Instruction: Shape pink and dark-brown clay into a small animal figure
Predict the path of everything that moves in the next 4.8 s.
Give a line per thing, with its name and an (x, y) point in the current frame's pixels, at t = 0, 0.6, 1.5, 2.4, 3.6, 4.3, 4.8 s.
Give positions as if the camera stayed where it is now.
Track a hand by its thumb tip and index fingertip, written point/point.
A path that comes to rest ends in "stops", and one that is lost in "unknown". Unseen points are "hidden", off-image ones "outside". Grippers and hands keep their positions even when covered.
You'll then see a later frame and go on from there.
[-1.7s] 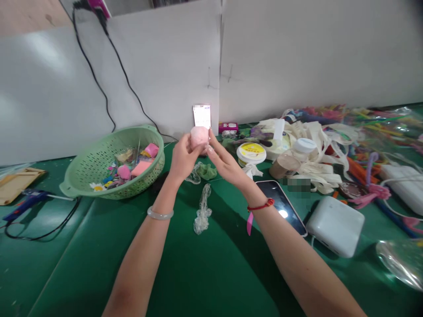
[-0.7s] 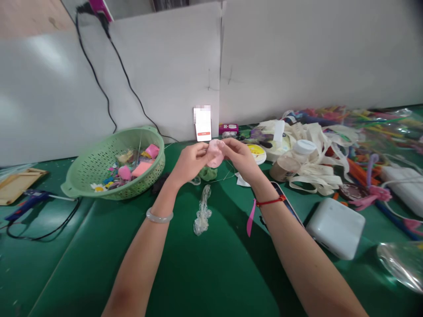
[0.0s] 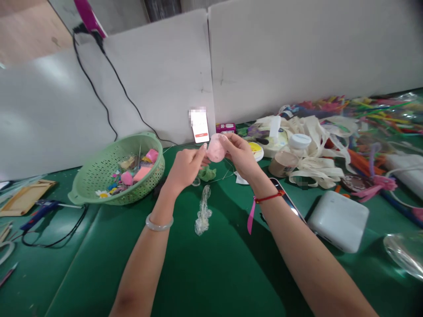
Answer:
large pale pink clay lump: (217, 148) (208, 154) (211, 145) (216, 145) (215, 141) (215, 141) (207, 143)
left hand: (211, 144)/(209, 163) (208, 144)/(200, 168) (207, 143)/(207, 149) (205, 138)/(217, 133) (202, 140)/(219, 125) (210, 146)/(219, 124) (191, 140)/(204, 116)
right hand: (219, 134)/(218, 142) (209, 139)/(208, 148) (219, 132)/(219, 144) (222, 130)/(220, 143) (205, 151)/(210, 135) (203, 149)/(212, 136) (206, 142)/(206, 147)

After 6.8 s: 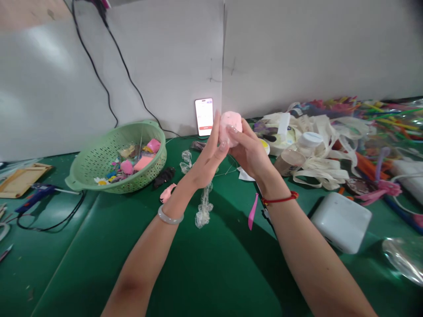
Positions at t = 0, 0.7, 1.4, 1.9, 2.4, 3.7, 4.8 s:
large pale pink clay lump: (231, 128) (231, 124) (232, 127) (227, 130) (215, 142) (216, 142) (206, 139)
left hand: (224, 141)/(223, 106) (232, 143)/(222, 107) (239, 151)/(226, 111) (231, 160)/(210, 108) (226, 162)/(222, 122) (218, 132)/(225, 145) (208, 127)/(202, 142)
right hand: (226, 126)/(223, 123) (233, 118)/(223, 120) (231, 121)/(224, 121) (232, 117)/(219, 130) unknown

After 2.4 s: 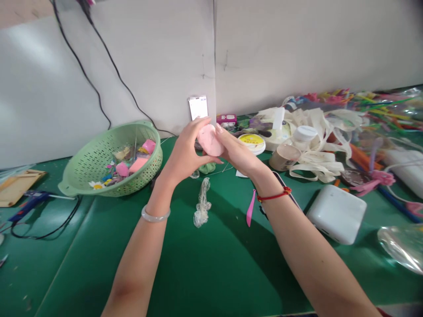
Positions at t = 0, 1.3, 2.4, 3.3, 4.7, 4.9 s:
large pale pink clay lump: (210, 140) (210, 141) (201, 138) stops
left hand: (222, 160)/(216, 120) (212, 130)/(221, 144) (201, 125)/(197, 141) (204, 125)/(207, 128) stops

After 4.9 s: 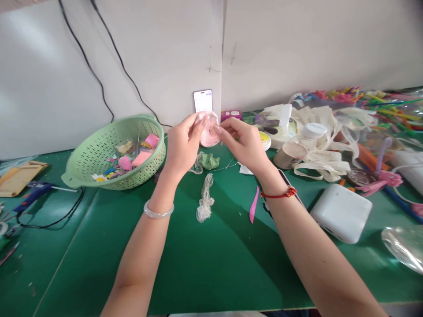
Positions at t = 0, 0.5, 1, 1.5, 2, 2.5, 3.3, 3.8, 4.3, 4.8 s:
large pale pink clay lump: (209, 129) (209, 133) (204, 129) (212, 128) (220, 116) (218, 119) (224, 128) stops
left hand: (211, 117)/(212, 120) (214, 123)/(214, 123) (211, 125)/(209, 126) (219, 129)/(221, 121) (225, 132)/(224, 129) (215, 118)/(216, 130) (221, 120)/(219, 135) (232, 125)/(218, 146) (228, 124)/(216, 146) (219, 121)/(213, 149)
right hand: (214, 128)/(219, 138) (211, 131)/(218, 137) (223, 121)/(222, 130) (218, 122)/(213, 135) (232, 115)/(233, 119) (224, 122)/(223, 116) (230, 111)/(227, 124) (235, 113)/(219, 122) (233, 111)/(228, 125) (232, 112)/(227, 124)

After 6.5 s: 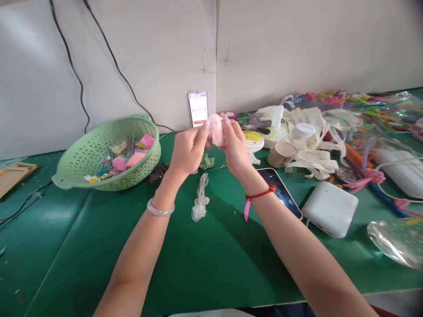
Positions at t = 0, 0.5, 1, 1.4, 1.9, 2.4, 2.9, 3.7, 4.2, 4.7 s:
large pale pink clay lump: (216, 129) (225, 126) (217, 127) (219, 123) (221, 122) (223, 120) (219, 123) (214, 127) (214, 129) (214, 132)
left hand: (211, 120)/(212, 144) (214, 121)/(216, 147) (212, 124)/(210, 148) (212, 130)/(210, 150) (206, 143)/(209, 150) (209, 143)/(216, 149) (204, 141)/(212, 146) (197, 138)/(203, 146) (195, 138)/(202, 146) (192, 137)/(200, 144)
right hand: (226, 110)/(223, 129) (230, 108)/(227, 125) (225, 108)/(224, 130) (232, 104)/(224, 127) (233, 106)/(228, 125) (231, 103)/(224, 113) (223, 106)/(225, 122) (215, 111)/(218, 123) (214, 113)/(218, 127) (213, 115)/(217, 128)

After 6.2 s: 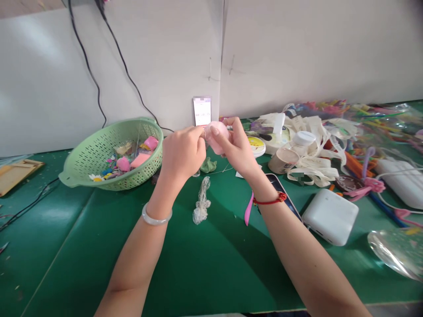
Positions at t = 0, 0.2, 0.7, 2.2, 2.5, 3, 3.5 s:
large pale pink clay lump: (217, 136) (218, 135) (219, 139) (218, 142) (217, 129) (227, 130) (235, 137)
left hand: (195, 139)/(201, 147) (197, 139)/(202, 147) (197, 141)/(203, 152) (211, 128)/(204, 148) (209, 121)/(203, 135) (228, 142)/(218, 147) (220, 154)/(231, 156)
right hand: (210, 128)/(218, 130) (212, 126)/(217, 128) (214, 130)/(219, 132) (210, 144)/(218, 136) (226, 130)/(223, 131) (236, 109)/(227, 128) (246, 104)/(244, 137)

